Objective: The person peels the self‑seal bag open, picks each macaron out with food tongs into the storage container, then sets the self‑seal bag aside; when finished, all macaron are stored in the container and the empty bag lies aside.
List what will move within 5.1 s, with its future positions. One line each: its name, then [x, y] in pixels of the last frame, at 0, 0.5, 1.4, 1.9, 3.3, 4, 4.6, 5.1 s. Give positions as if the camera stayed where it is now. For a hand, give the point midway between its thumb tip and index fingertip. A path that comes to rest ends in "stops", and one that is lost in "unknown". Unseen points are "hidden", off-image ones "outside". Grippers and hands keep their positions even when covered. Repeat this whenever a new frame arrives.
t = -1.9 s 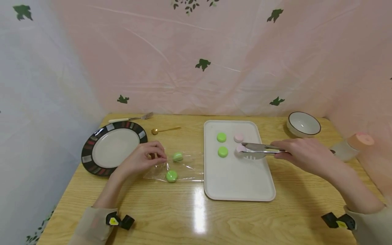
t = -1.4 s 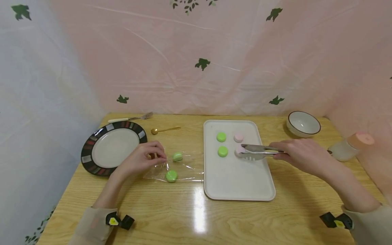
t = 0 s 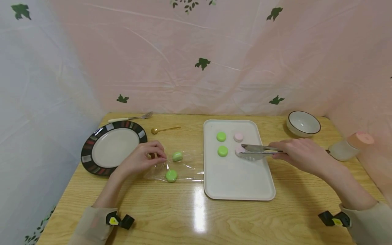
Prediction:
metal food tongs: [271, 150] [271, 151] [271, 150] [255, 148] [211, 149] stops
right hand: [271, 154] [271, 154] [272, 154] [255, 153] [211, 155] [208, 153] stops

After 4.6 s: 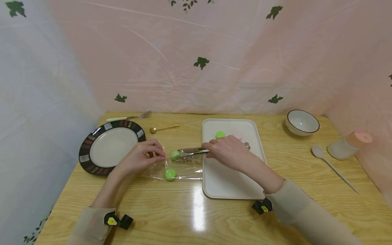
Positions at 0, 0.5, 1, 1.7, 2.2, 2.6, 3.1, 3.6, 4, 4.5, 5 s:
metal food tongs: [208, 150] [208, 150] [210, 150] [214, 150] [247, 149] [264, 160] [265, 164] stops
green macaron: [175, 155] [175, 155] [176, 155] [178, 156] [206, 153] [223, 162] [223, 168] stops
right hand: [205, 154] [206, 154] [208, 155] [211, 155] [241, 152] [259, 162] [260, 167] stops

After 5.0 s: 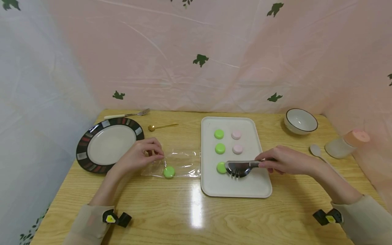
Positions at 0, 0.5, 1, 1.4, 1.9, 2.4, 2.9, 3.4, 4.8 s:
metal food tongs: [262, 163] [262, 163] [264, 161] [258, 152] [230, 149] [222, 148] [217, 149] [205, 154] [201, 154]
right hand: [258, 166] [257, 165] [260, 165] [253, 157] [226, 153] [217, 153] [212, 157] [202, 159] [199, 160]

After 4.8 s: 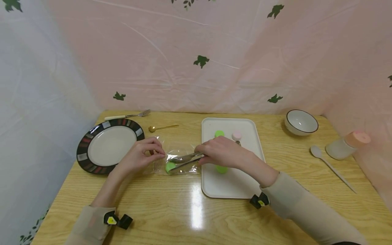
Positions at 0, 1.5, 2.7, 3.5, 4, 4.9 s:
metal food tongs: [202, 155] [217, 150] [279, 156] [279, 162] stops
green macaron: [171, 167] [185, 160] [238, 159] [239, 165] stops
right hand: [200, 161] [214, 156] [275, 162] [275, 166] stops

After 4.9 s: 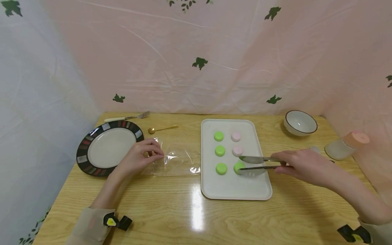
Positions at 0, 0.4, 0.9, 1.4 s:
metal food tongs: [279, 163] [287, 148] [292, 147] [285, 149]
right hand: [274, 167] [282, 150] [286, 144] [282, 146]

